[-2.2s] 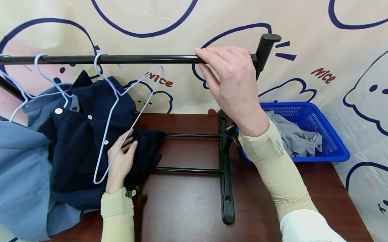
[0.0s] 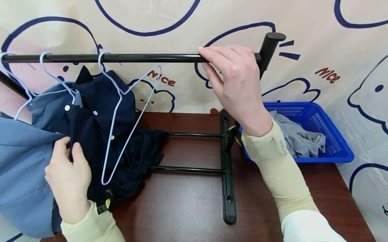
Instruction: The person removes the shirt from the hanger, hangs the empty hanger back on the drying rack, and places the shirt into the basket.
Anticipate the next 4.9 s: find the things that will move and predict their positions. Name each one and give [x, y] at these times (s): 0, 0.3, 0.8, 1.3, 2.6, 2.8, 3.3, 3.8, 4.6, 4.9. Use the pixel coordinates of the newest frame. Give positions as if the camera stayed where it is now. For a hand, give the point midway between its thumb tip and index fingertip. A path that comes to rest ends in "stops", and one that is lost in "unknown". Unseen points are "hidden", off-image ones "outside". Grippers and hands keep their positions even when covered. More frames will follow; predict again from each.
navy button-up shirt: [103, 138] [103, 138] [102, 135] [100, 131] [129, 137] [133, 140] [139, 145] [144, 147] [160, 145] [168, 145]
light blue wire hanger: [73, 97] [76, 97] [68, 89] [54, 88] [103, 114] [111, 116] [120, 125] [126, 127] [142, 125] [153, 127]
left hand: [65, 140] [66, 140] [60, 133] [52, 135] [99, 147] [104, 148] [116, 153] [117, 157] [124, 149] [132, 149]

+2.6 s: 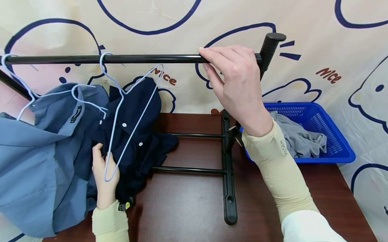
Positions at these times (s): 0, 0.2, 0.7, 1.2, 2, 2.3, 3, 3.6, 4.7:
navy button-up shirt: [130, 138] [135, 141] [141, 146] [145, 147] [161, 145] [169, 145] [173, 159] [198, 159] [220, 172]
light blue wire hanger: [104, 114] [112, 117] [122, 125] [127, 127] [143, 126] [154, 128] [160, 137] [182, 133] [220, 144]
left hand: [100, 147] [106, 149] [117, 153] [119, 157] [125, 150] [133, 149] [135, 156] [152, 153] [180, 157]

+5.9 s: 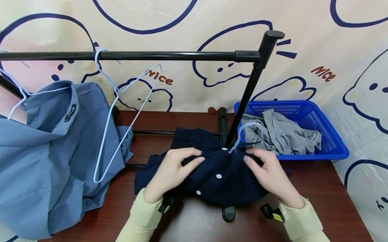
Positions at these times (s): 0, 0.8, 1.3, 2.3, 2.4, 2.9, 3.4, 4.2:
navy button-up shirt: [215, 171] [217, 167] [221, 169] [221, 168] [221, 167] [223, 166] [217, 167] [216, 174]
light blue wire hanger: [235, 149] [253, 142] [254, 145] [260, 142] [260, 142] [257, 137] [249, 135] [247, 136]
left hand: [198, 157] [189, 155] [180, 160] [172, 160] [173, 160] [184, 161] [218, 177] [171, 135]

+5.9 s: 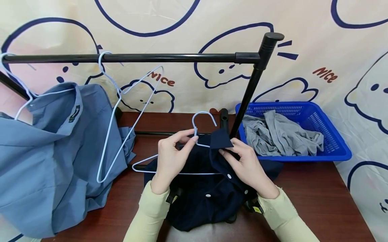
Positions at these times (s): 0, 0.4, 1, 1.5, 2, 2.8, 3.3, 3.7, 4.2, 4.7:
light blue wire hanger: [195, 153] [179, 153] [160, 152] [145, 149] [132, 148] [116, 147] [112, 147] [105, 147] [97, 144] [83, 135]
left hand: [192, 135] [176, 132] [154, 131] [135, 131] [117, 132] [99, 134] [95, 134] [87, 134] [78, 132] [62, 121]
right hand: [215, 151] [218, 151] [223, 148] [224, 146] [211, 163] [211, 157] [217, 97] [205, 60] [201, 55] unknown

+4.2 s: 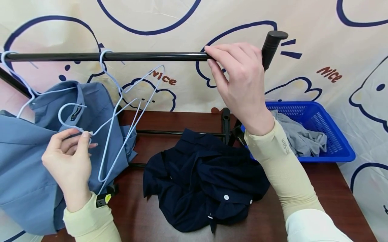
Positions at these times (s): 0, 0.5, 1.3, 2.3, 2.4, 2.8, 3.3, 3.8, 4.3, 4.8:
light blue wire hanger: [98, 143] [84, 134] [59, 123] [80, 97] [82, 97] [88, 102] [90, 103] stops
left hand: [79, 131] [63, 120] [29, 108] [56, 74] [58, 73] [73, 82] [58, 78] [48, 77] [113, 99] [165, 122]

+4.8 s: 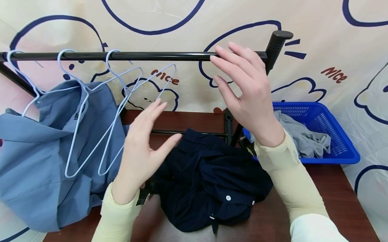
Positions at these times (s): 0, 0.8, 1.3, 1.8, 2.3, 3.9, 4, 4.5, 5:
navy button-up shirt: [207, 180] [207, 180] [208, 179] [209, 176] [209, 175] [323, 106] [322, 103] [297, 123] [293, 130]
left hand: [168, 121] [197, 172] [199, 170] [198, 167] [200, 167] [288, 107] [291, 105] [274, 118] [275, 130]
right hand: [211, 67] [220, 171] [220, 179] [217, 174] [220, 170] [338, 124] [339, 118] [310, 118] [309, 126]

